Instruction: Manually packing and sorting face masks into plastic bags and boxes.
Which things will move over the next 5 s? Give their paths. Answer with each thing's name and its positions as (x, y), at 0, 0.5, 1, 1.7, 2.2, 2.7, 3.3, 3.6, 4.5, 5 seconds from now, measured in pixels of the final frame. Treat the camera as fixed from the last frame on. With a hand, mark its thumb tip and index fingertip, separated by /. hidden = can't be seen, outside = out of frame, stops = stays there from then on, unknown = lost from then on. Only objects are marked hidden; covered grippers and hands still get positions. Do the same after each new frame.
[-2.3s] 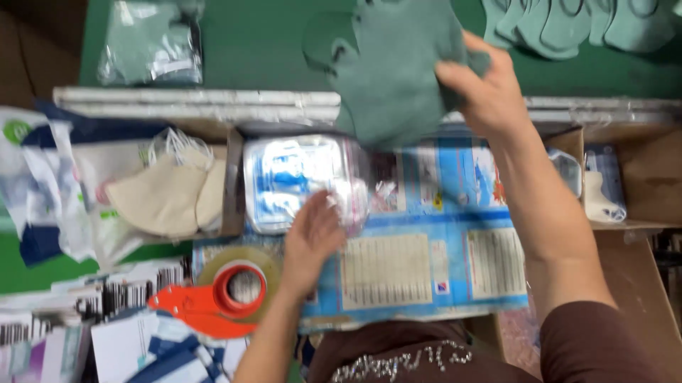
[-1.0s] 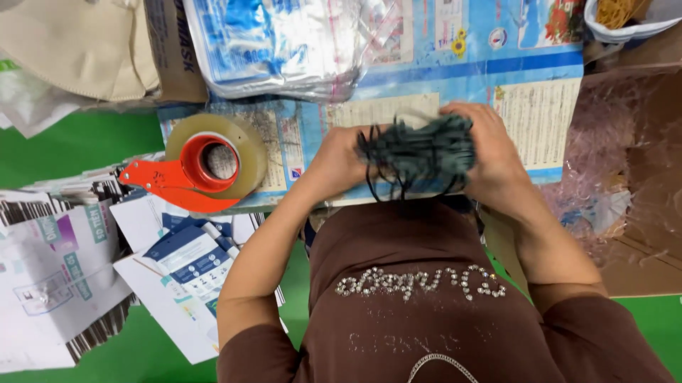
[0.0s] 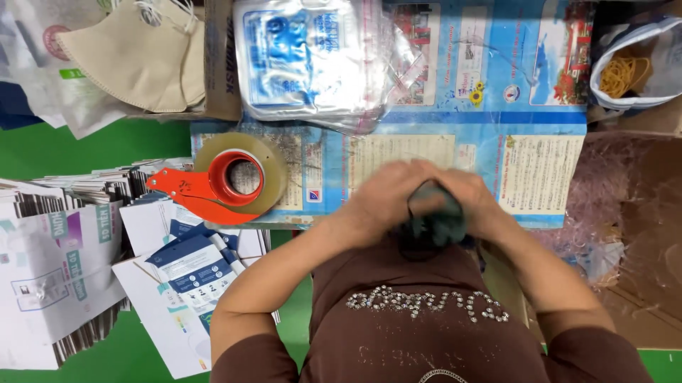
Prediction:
stack of green face masks: (433, 218) (408, 40) (442, 102) (455, 115) (449, 189) (436, 177) (444, 172) (463, 162) (457, 187) (449, 222)
clear plastic bag: hidden (299, 57) (354, 98) (385, 113) (432, 181) (434, 174) (445, 163) (467, 157) (451, 169) (446, 199)
left hand: (432, 208)/(444, 190) (334, 43)/(330, 40) (378, 136)/(378, 118) (402, 167)/(403, 137) (436, 221)/(427, 186) (427, 213)/(446, 156) (445, 169)/(437, 133) (439, 157)/(437, 147) (428, 177)/(418, 166) (439, 197)/(434, 126)
right hand: (435, 211)/(420, 162) (386, 78)/(395, 48) (407, 134)/(409, 111) (417, 139)/(422, 117) (427, 202)/(418, 169) (430, 200)/(422, 159) (457, 157)/(468, 126) (565, 109)/(645, 73) (558, 117)/(565, 109) (450, 146)/(455, 128)

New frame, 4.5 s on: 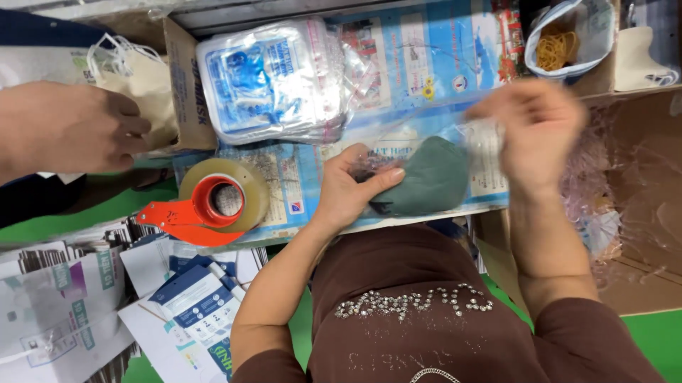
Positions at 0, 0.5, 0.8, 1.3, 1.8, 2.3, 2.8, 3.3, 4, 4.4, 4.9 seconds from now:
stack of green face masks: (424, 181) (417, 211) (412, 209) (416, 201) (446, 204) (414, 242) (411, 222) (446, 171) (416, 157) (427, 150) outside
clear plastic bag: (416, 165) (411, 190) (408, 191) (411, 182) (442, 188) (414, 235) (409, 217) (445, 164) (414, 151) (430, 146) outside
left hand: (396, 175)/(386, 167) (407, 191)/(391, 128) (406, 192)/(385, 126) (397, 191)/(398, 142) (422, 175)/(438, 163) (372, 203)/(389, 196) (376, 212)/(371, 207) (405, 153)/(408, 147) (359, 159)/(361, 159) (379, 167)/(388, 158) (184, 41)/(159, 35)
right hand: (488, 100)/(494, 92) (402, 141)/(400, 124) (396, 138)/(390, 119) (511, 105)/(519, 99) (531, 201)/(537, 183) (466, 195)/(459, 187) (450, 194)/(448, 181) (605, 197)/(609, 190) (546, 111)/(542, 115) (570, 181)/(596, 110) (465, 39)/outside

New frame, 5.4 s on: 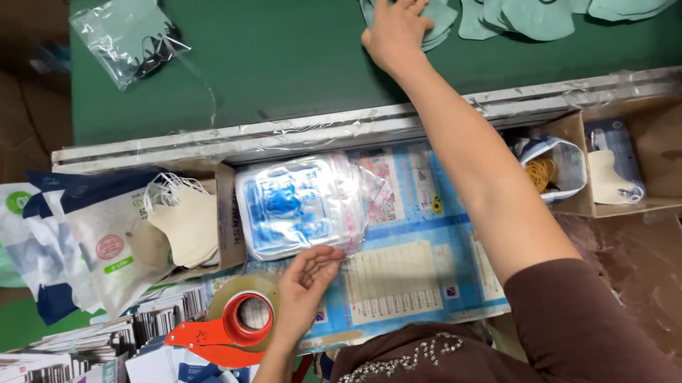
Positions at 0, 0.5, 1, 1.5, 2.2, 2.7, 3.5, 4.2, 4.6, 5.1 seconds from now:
stack of green face masks: (413, 21) (375, 254) (497, 287) (398, 281) (413, 309) (343, 181) (385, 264) (389, 270) (380, 279) (397, 308)
clear plastic bag: hidden hidden hidden hidden hidden (274, 207) (331, 284) (385, 271) (375, 276) (393, 295)
left hand: (333, 271)/(331, 250) (372, 256)/(363, 235) (304, 271)/(374, 267) (392, 279)/(388, 247) (395, 302)/(426, 289) (307, 196)/(299, 189) (346, 286)/(317, 244) (398, 281)/(390, 245) (381, 275)/(377, 260) (385, 281)/(376, 232)
right hand: (365, 36)/outside (406, 290)/(381, 231) (441, 314)/(426, 275) (405, 280)/(403, 242) (413, 294)/(397, 254) (337, 204)/(339, 182) (383, 280)/(379, 255) (402, 274)/(402, 261) (435, 264)/(436, 263) (391, 239)/(388, 230)

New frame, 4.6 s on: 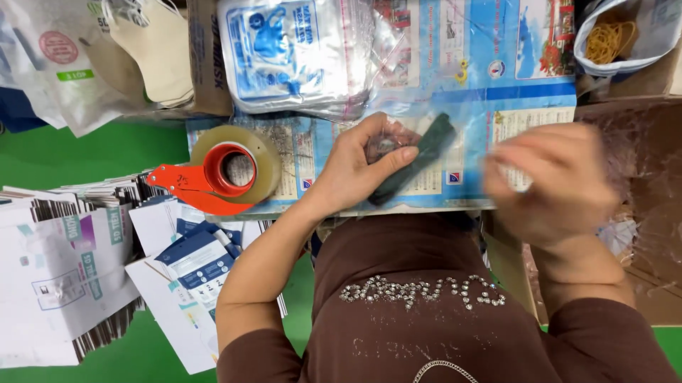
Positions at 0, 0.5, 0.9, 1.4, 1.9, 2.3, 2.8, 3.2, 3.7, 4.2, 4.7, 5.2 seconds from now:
stack of green face masks: (413, 160) (427, 194) (445, 190) (452, 229) (446, 238) (414, 146) hidden hidden hidden hidden hidden hidden
clear plastic bag: (410, 152) (429, 178) (457, 168) (475, 210) (471, 226) (411, 143) outside hidden hidden hidden hidden hidden
stack of green face masks: hidden hidden hidden hidden hidden hidden outside outside (409, 153) (424, 175) (422, 202) (418, 205)
left hand: (412, 158)/(410, 140) (416, 165)/(418, 103) (427, 162)/(440, 136) (432, 183)/(448, 163) (392, 210)/(401, 212) (340, 150)/(344, 139) (338, 142)/(337, 108) (351, 148)/(301, 64) (415, 185)/(377, 108) (392, 214)/(399, 167) (412, 200)/(423, 172) (402, 211)/(425, 175)
right hand: (488, 151)/(495, 146) (438, 112)/(439, 97) (600, 227)/(605, 222) (489, 203)/(484, 175) (498, 219)/(487, 206) (511, 92)/(511, 52) outside (457, 4)/outside (406, 185)/(416, 142) (419, 199)/(433, 162) (428, 190)/(421, 148) (420, 202)/(417, 155)

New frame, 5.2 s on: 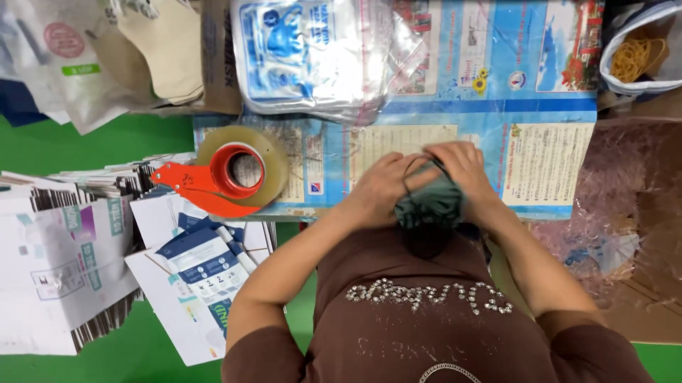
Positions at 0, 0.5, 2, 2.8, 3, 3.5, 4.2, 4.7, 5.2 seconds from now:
stack of green face masks: (428, 200) (437, 39) (440, 112) (431, 95) (451, 156) (461, 172) (489, 190) (467, 212) (510, 202)
clear plastic bag: hidden (276, 43) (379, 98) (340, 98) (396, 156) (465, 167) (494, 164) (468, 193) (510, 180)
left hand: (410, 205)/(438, 170) (339, 74)/(332, 52) (372, 104)/(377, 87) (394, 145)/(399, 111) (410, 164)/(390, 104) (447, 175)/(445, 128) (435, 164)/(450, 133) (433, 170)/(432, 102) (434, 166)/(447, 141)
right hand: (430, 197)/(431, 149) (427, 73)/(429, 52) (436, 118)/(437, 92) (414, 119)/(410, 105) (421, 171)/(425, 132) (453, 191)/(444, 171) (536, 143)/(559, 140) (455, 110)/(458, 89) (568, 233)/(572, 242)

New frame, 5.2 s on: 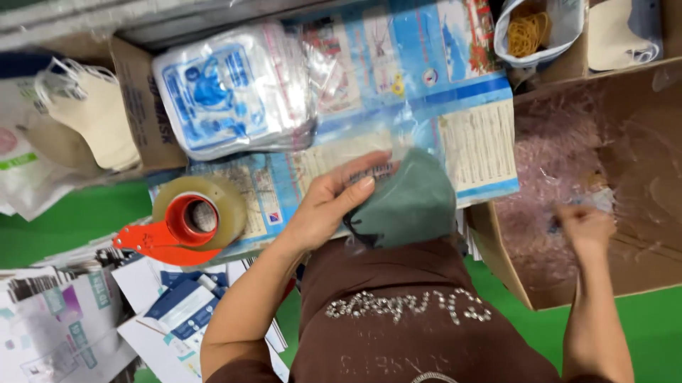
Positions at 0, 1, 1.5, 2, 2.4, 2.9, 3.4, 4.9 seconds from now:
stack of green face masks: (405, 200) (398, 232) outside outside outside hidden hidden hidden
clear plastic bag: (396, 181) (396, 227) outside outside outside hidden hidden hidden
stack of green face masks: hidden hidden hidden outside (299, 47) (395, 157) (378, 178) (339, 73)
left hand: (369, 179)/(382, 152) (355, 236)/(354, 234) (160, 50)/(139, 47) (325, 172)/(329, 157) (301, 149)/(270, 108) (364, 195)/(357, 146) (375, 196)/(371, 159) (244, 99)/(232, 87)
right hand: (557, 205)/(565, 213) (434, 212)/(433, 199) (618, 154)/(673, 133) outside (347, 71)/(314, 4) (421, 191)/(419, 160) (407, 184)/(392, 132) (325, 106)/(327, 86)

